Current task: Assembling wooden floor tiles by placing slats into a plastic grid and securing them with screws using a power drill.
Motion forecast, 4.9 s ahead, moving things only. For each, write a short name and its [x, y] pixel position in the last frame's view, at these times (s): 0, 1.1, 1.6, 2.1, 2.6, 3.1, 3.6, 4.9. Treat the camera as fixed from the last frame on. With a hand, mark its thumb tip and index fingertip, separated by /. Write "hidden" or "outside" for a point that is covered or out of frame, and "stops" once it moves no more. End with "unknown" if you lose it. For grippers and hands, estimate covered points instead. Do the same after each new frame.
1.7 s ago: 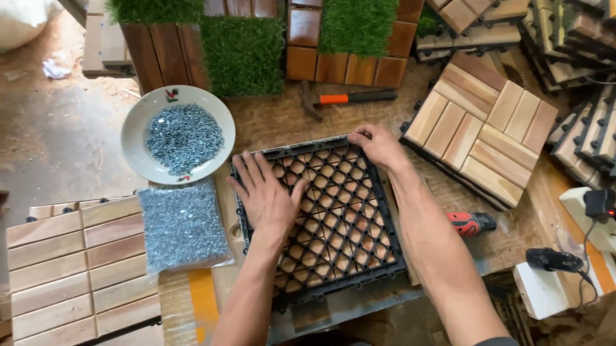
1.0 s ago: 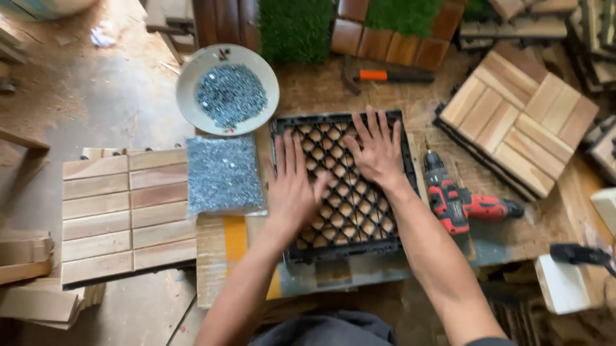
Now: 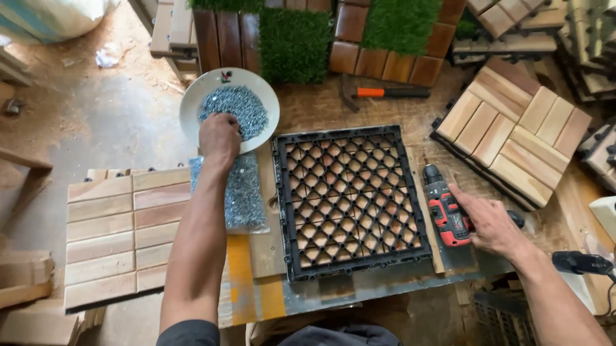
red and black cordless drill: [450, 215] [404, 205] [419, 213] [457, 179] [469, 112] [439, 94] [422, 82] [392, 127]
small metal screw: hidden [324, 152] [337, 160] [366, 142] hidden hidden hidden hidden
left hand: [235, 124]/[238, 123] [308, 146]/[315, 149] [329, 153]/[337, 157] [336, 137]/[340, 141] [393, 156]/[361, 120] [391, 155]/[360, 123] [389, 155]/[359, 122] [248, 122]/[237, 116]
right hand: [463, 227]/[451, 187] [400, 222]/[382, 205] [408, 228]/[397, 223] [433, 197]/[439, 180] [444, 125]/[450, 123] [413, 115]/[415, 103] [397, 119]/[408, 114] [401, 117]/[385, 118]

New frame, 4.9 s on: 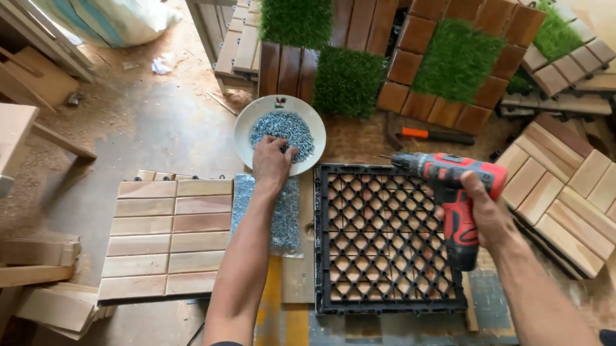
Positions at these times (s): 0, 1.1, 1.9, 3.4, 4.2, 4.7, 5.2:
red and black cordless drill: [458, 183] [428, 231] [476, 170] [419, 167] [418, 229] [415, 240] [426, 244]
small metal screw: hidden hidden hidden hidden hidden [330, 178] [344, 196]
left hand: [297, 148]/[286, 140] [334, 173]/[333, 174] [401, 205]/[373, 163] [293, 157]/[282, 153] [279, 146]/[280, 141] [315, 173]/[323, 174] [337, 189]/[343, 193]
right hand: [466, 173]/[441, 168] [406, 249]/[418, 198] [447, 173]/[454, 172] [409, 170]/[406, 157] [422, 235]/[405, 220] [413, 259]/[390, 242] [409, 272]/[423, 219]

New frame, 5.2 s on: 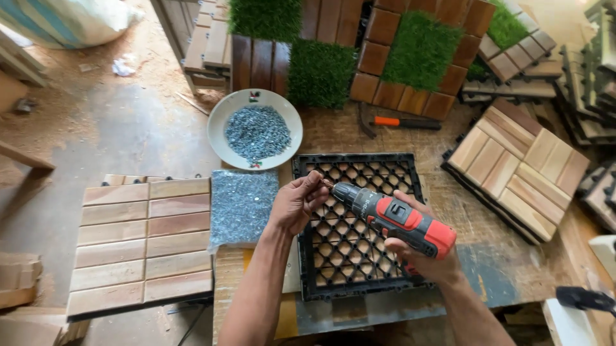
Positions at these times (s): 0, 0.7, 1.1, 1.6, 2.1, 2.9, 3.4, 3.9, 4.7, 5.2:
red and black cordless drill: [402, 219] [399, 148] [415, 147] [394, 129] [389, 131] [378, 192] [381, 218] [411, 217] [377, 135] [366, 123]
small metal screw: hidden hidden hidden hidden hidden [257, 135] [303, 175] [323, 195] hidden hidden
left hand: [315, 175]/[322, 179] [347, 189]/[316, 153] [348, 190]/[315, 153] [347, 192]/[315, 154] [349, 190]/[318, 154] [259, 140]/[255, 129] [293, 176]/[298, 174] [313, 191]/[323, 190] [342, 193]/[313, 162] [343, 196]/[312, 160]
right hand: [389, 247]/[399, 196] [372, 161]/[382, 154] [394, 162]/[399, 149] [367, 147]/[377, 140] [362, 154]/[377, 151] [366, 201]/[364, 188] [368, 237]/[363, 227] [390, 254]/[396, 196] [357, 152]/[364, 144] [344, 146]/[352, 139]

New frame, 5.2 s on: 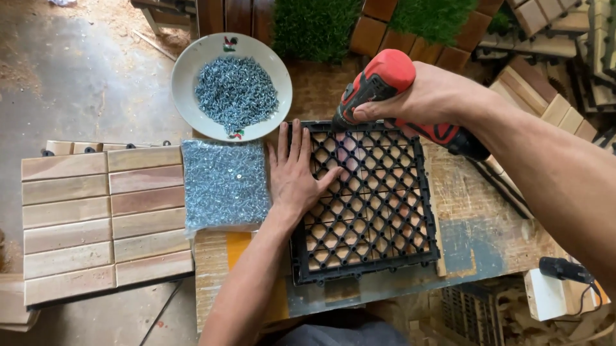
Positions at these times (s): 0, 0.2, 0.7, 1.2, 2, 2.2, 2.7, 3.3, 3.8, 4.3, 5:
red and black cordless drill: [383, 86] [377, 94] [431, 115] [423, 211] [415, 219] [414, 219] [402, 218] [400, 223] [410, 230] [417, 180] [341, 109]
small metal screw: hidden hidden hidden hidden hidden hidden hidden [301, 155] [317, 171] [316, 163] hidden
left hand: [340, 168]/[305, 126] [339, 168]/[305, 126] [248, 105]/[235, 100] [243, 107]/[238, 105] [238, 97]/[236, 102] [248, 108]/[238, 100] [230, 103]/[236, 97] [284, 153]/[292, 152] [308, 169]/[312, 169] [320, 184]/[288, 159] [318, 182]/[287, 160]
right hand: [353, 116]/[362, 106] [356, 128]/[354, 113] [393, 137]/[405, 138] [403, 219]/[402, 213] [402, 231]/[400, 222] [399, 231]/[394, 215] [387, 230]/[384, 215] [397, 243]/[367, 223] [403, 250]/[401, 201] [390, 186]/[396, 192] [300, 139]/[308, 112]

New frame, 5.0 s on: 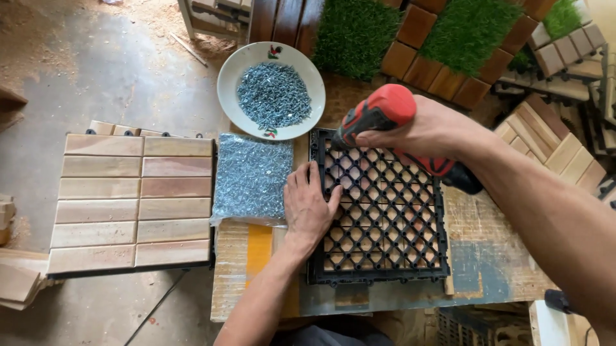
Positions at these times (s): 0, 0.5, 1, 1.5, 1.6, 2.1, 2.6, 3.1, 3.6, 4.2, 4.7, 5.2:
red and black cordless drill: [383, 115] [380, 105] [392, 110] [442, 167] [445, 183] [430, 205] [444, 209] [426, 142] [385, 106] [386, 122] [430, 200] [412, 236]
small metal screw: hidden hidden hidden hidden hidden [329, 148] [338, 163] hidden hidden hidden hidden hidden
left hand: [341, 187]/[315, 162] [289, 121]/[280, 110] [272, 111]/[268, 109] [274, 103]/[269, 112] [273, 106]/[271, 106] [319, 142]/[321, 146] [328, 155]/[331, 163] [332, 164]/[320, 145] [332, 162]/[319, 144] [271, 112]/[265, 111] [279, 123]/[276, 129] [313, 168]/[318, 174]
right hand: [345, 138]/[351, 116] [348, 137]/[361, 133] [363, 137]/[372, 134] [416, 177]/[421, 171] [415, 188]/[418, 198] [411, 210]/[409, 212] [411, 214]/[414, 218] [395, 150]/[403, 149] [343, 135]/[358, 122] [363, 157]/[377, 133] [393, 208]/[401, 212] [380, 248]/[384, 246]

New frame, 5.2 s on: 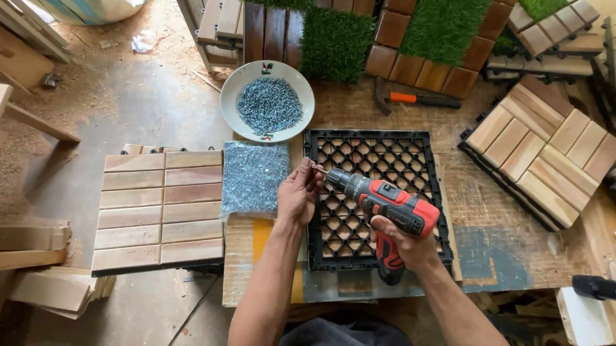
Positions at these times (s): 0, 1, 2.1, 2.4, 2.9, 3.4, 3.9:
red and black cordless drill: [393, 208] [406, 177] [342, 154] [342, 177] [382, 125] [371, 120] [349, 105]
left hand: [307, 161]/[312, 166] [329, 184]/[308, 155] [331, 200]/[306, 162] [329, 200]/[306, 163] [295, 142]/[283, 130] [291, 129]/[280, 117] [329, 154]/[322, 134]
right hand: [365, 221]/[368, 219] [378, 198]/[390, 199] [315, 186]/[322, 161] [336, 206]/[319, 163] [362, 147]/[366, 143] [352, 143]/[350, 134] [331, 136]/[340, 132]

